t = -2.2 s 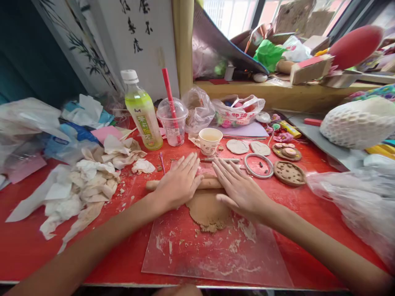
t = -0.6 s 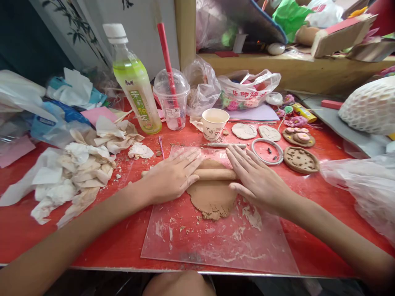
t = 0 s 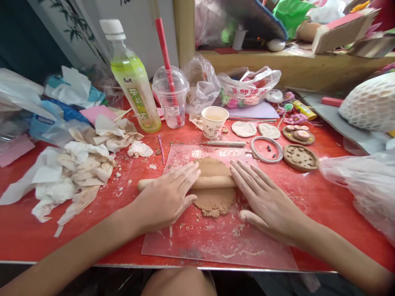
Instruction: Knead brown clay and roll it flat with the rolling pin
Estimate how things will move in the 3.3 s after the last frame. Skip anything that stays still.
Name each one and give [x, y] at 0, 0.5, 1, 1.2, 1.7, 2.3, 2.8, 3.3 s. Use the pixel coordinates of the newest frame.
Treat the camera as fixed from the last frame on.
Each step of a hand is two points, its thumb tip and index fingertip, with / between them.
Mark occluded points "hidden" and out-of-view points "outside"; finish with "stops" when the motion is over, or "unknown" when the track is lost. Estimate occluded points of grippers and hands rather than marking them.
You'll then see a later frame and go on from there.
wooden rolling pin: [204, 183] [203, 191] [203, 170] [203, 166] [203, 168] [201, 187] [205, 172] [214, 164]
left hand: [194, 197]/[199, 173] [185, 211]/[201, 190] [187, 161]/[193, 146] [186, 152]/[188, 138] [185, 157]/[188, 143] [181, 198]/[189, 179] [189, 178]/[188, 149] [184, 171]/[186, 155]
right hand: [233, 223]/[230, 170] [249, 256]/[233, 191] [223, 178]/[221, 146] [221, 166]/[220, 139] [221, 175]/[222, 141] [245, 243]/[231, 185] [226, 195]/[224, 153] [278, 148]/[253, 130]

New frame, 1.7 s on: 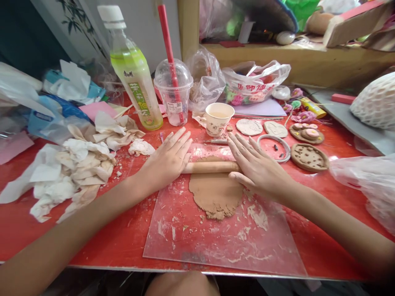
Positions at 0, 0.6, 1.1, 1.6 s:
wooden rolling pin: [207, 167] [205, 188] [209, 171] [220, 164]
left hand: [188, 156]/[192, 141] [184, 199]/[193, 179] [193, 178]/[191, 148] [187, 170]/[189, 153]
right hand: [226, 175]/[227, 140] [253, 248]/[237, 186] [231, 196]/[230, 152] [290, 148]/[262, 128]

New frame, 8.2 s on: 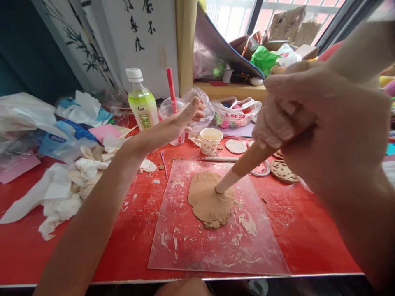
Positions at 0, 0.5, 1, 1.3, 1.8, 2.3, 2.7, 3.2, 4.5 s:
wooden rolling pin: [278, 136] [256, 155] [245, 165] [205, 197] [208, 208] [207, 198] [204, 186] [208, 213] [206, 203]
left hand: [189, 102]/[208, 107] [215, 131]/[220, 127] [198, 178]/[191, 177] [168, 198]/[171, 184] [193, 229]/[195, 197] [190, 205]/[190, 180] [189, 176]/[189, 160] [175, 243]/[194, 216] [178, 216]/[184, 192]

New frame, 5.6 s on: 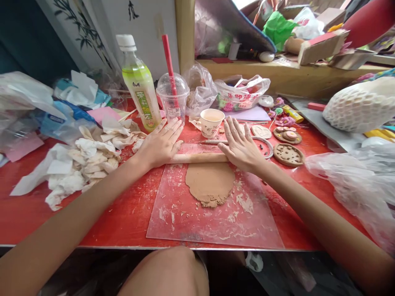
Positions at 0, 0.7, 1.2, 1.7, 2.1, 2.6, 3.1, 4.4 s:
wooden rolling pin: [199, 158] [204, 188] [201, 164] [201, 170] [201, 178] [201, 167] [202, 154] [181, 146]
gray clay carving tool: [216, 143] [216, 143] [216, 143] [216, 143] [216, 143] [216, 143] [216, 143] [246, 145]
left hand: [181, 142]/[184, 127] [172, 210]/[183, 184] [182, 159]/[182, 140] [179, 170]/[182, 150] [176, 196]/[181, 167] [192, 172]/[195, 146] [179, 160]/[181, 151] [171, 150]/[168, 143]
right hand: [218, 146]/[225, 119] [241, 230]/[234, 188] [220, 166]/[221, 139] [222, 188]/[224, 150] [232, 217]/[229, 173] [217, 166]/[212, 142] [260, 119]/[240, 122] [255, 125]/[259, 137]

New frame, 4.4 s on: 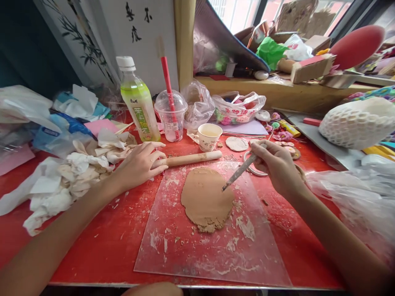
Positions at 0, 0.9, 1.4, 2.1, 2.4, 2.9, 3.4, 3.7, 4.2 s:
gray clay carving tool: [244, 166] [241, 159] [224, 167] [237, 163] [242, 162] [222, 167] [237, 162] [238, 160] [229, 162]
left hand: [167, 165]/[164, 157] [172, 165]/[173, 154] [169, 165]/[176, 153] [169, 165]/[173, 153] stops
right hand: [253, 144]/[258, 155] [251, 144]/[252, 156] [225, 163]/[232, 173] [235, 158]/[240, 168] [240, 156]/[244, 165] [225, 161]/[227, 171] [238, 155]/[241, 165] [241, 152]/[242, 161] [231, 157]/[233, 164]

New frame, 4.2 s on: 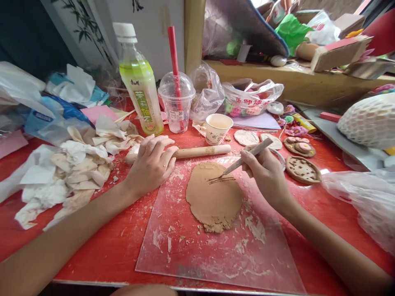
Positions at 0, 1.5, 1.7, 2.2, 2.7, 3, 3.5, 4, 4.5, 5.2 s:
gray clay carving tool: [246, 158] [255, 153] [257, 151] [242, 154] [245, 151] [230, 161] [252, 151] [246, 160] [245, 177] [249, 170]
left hand: [174, 160]/[178, 149] [174, 160]/[179, 150] [174, 160]/[178, 150] [174, 160]/[177, 150] [174, 160]/[178, 149] [175, 160]/[178, 148] [174, 161]/[180, 149] [175, 161]/[180, 150] [174, 161]/[180, 150] [173, 158]/[181, 138]
right hand: [244, 152]/[245, 160] [252, 147]/[252, 153] [256, 144]/[255, 152] [236, 152]/[239, 158] [240, 150]/[239, 157] [222, 162]/[225, 168] [244, 148]/[245, 153] [234, 157]/[240, 165] [233, 171]/[247, 180] [235, 164]/[244, 176]

